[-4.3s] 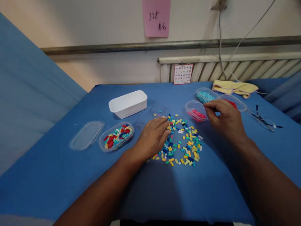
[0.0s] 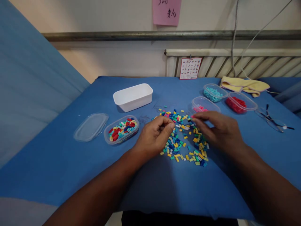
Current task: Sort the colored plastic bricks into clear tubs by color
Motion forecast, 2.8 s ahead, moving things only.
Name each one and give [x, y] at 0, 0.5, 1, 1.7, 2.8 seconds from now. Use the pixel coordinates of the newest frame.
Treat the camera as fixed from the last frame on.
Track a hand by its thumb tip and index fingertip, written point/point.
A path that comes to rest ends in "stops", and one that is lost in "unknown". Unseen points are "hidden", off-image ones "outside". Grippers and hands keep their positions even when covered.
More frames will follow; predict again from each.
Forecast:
left hand: [176, 127]/[174, 130] [184, 147]/[180, 148] [188, 155]/[184, 154] [180, 143]/[178, 128] [190, 169]/[199, 162]
right hand: [195, 122]/[193, 118] [212, 107]/[210, 103] [203, 115]/[201, 115] [180, 123]/[176, 123] [207, 110]/[202, 106]

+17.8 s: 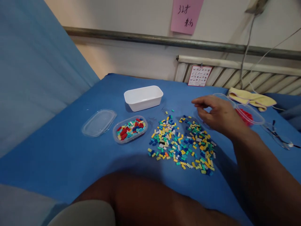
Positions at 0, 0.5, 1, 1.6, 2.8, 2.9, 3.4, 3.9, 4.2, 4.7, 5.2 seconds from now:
clear oval plastic tub: [130, 129] [130, 129] [130, 129] [136, 128] [173, 121] [168, 120] [132, 141] [105, 149] [109, 166] [135, 144] [183, 92]
right hand: [198, 108]/[190, 102] [233, 115]/[229, 115] [218, 128]/[214, 133] [206, 133]/[209, 141] [200, 135]/[194, 133] [199, 136]/[194, 134] [199, 141]/[194, 130] [190, 152]/[184, 137] [191, 152]/[184, 137] [183, 152]/[177, 135] [187, 151]/[180, 134]

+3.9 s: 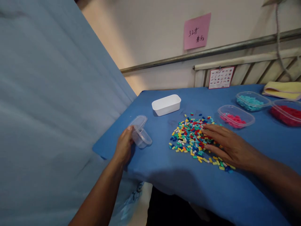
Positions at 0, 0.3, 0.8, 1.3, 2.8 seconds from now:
clear oval plastic tub: [142, 136] [144, 146] [158, 132] [201, 94] [199, 96]
left hand: [133, 126]/[137, 128] [140, 137]/[139, 130] [156, 124]/[156, 123] [205, 92]/[198, 89] [221, 161]/[221, 138]
right hand: [207, 147]/[200, 133] [208, 147]/[200, 133] [199, 146]/[194, 131] [202, 145]/[196, 131] [220, 133]/[213, 131]

